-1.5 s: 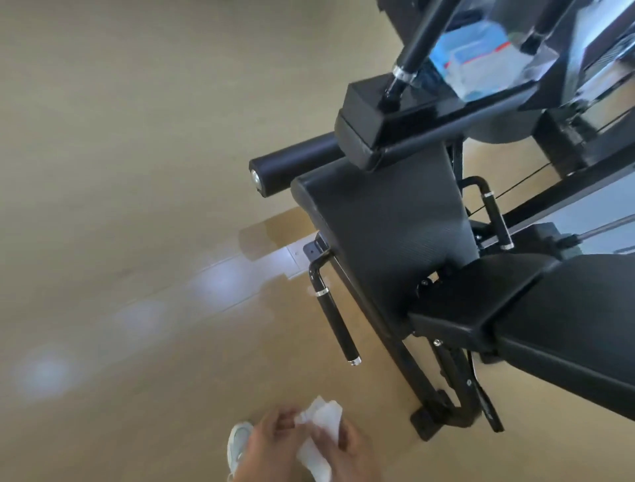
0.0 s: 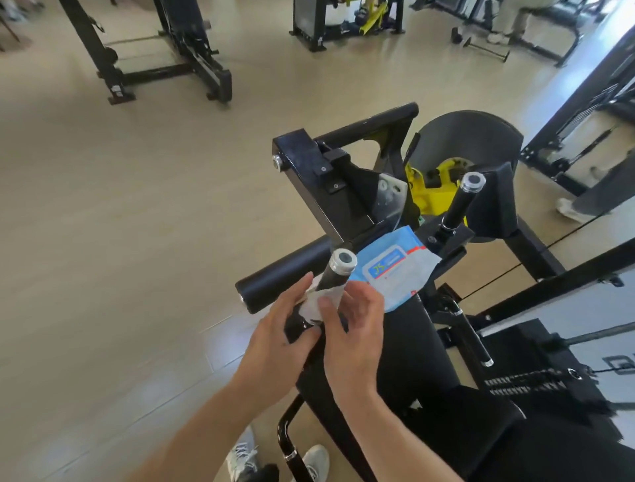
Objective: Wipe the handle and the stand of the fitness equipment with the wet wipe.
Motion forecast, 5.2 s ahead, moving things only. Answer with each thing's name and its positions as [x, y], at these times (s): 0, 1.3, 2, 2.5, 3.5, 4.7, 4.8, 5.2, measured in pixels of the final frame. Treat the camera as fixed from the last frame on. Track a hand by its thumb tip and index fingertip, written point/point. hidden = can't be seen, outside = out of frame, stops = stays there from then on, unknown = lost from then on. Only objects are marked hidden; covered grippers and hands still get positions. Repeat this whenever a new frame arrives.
white wet wipe: [319, 302] [238, 317] [207, 147] [303, 97] [398, 147] [423, 128] [418, 134] [400, 135]
left hand: [314, 328]/[313, 277] [235, 276]/[246, 258] [203, 135]/[199, 140] [301, 93]/[297, 96] [412, 120]/[420, 122] [425, 122]/[430, 130] [423, 124]/[427, 130] [402, 127]/[406, 130]
right hand: [325, 298]/[340, 282] [230, 301]/[229, 307] [221, 149]/[213, 145] [309, 94]/[305, 96] [403, 145]/[399, 152] unknown

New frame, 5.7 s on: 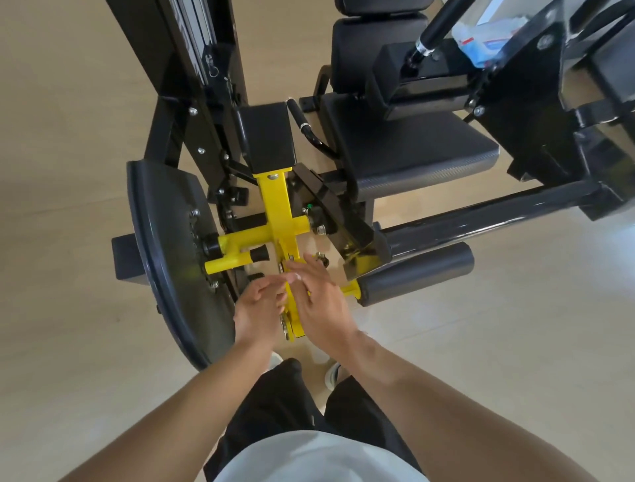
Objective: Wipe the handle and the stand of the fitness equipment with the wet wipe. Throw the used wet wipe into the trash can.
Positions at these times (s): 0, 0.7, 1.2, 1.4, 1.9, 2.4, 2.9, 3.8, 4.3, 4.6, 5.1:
white wet wipe: [349, 318] [387, 340] [547, 395] [626, 409] outside outside outside outside outside outside outside
left hand: [280, 278]/[283, 276] [394, 343]/[389, 329] [543, 384]/[540, 391] [631, 398]/[615, 403] outside outside outside outside outside outside outside
right hand: [296, 275]/[283, 272] [408, 310]/[378, 319] [562, 391]/[540, 373] outside/[623, 385] outside outside outside outside outside outside outside

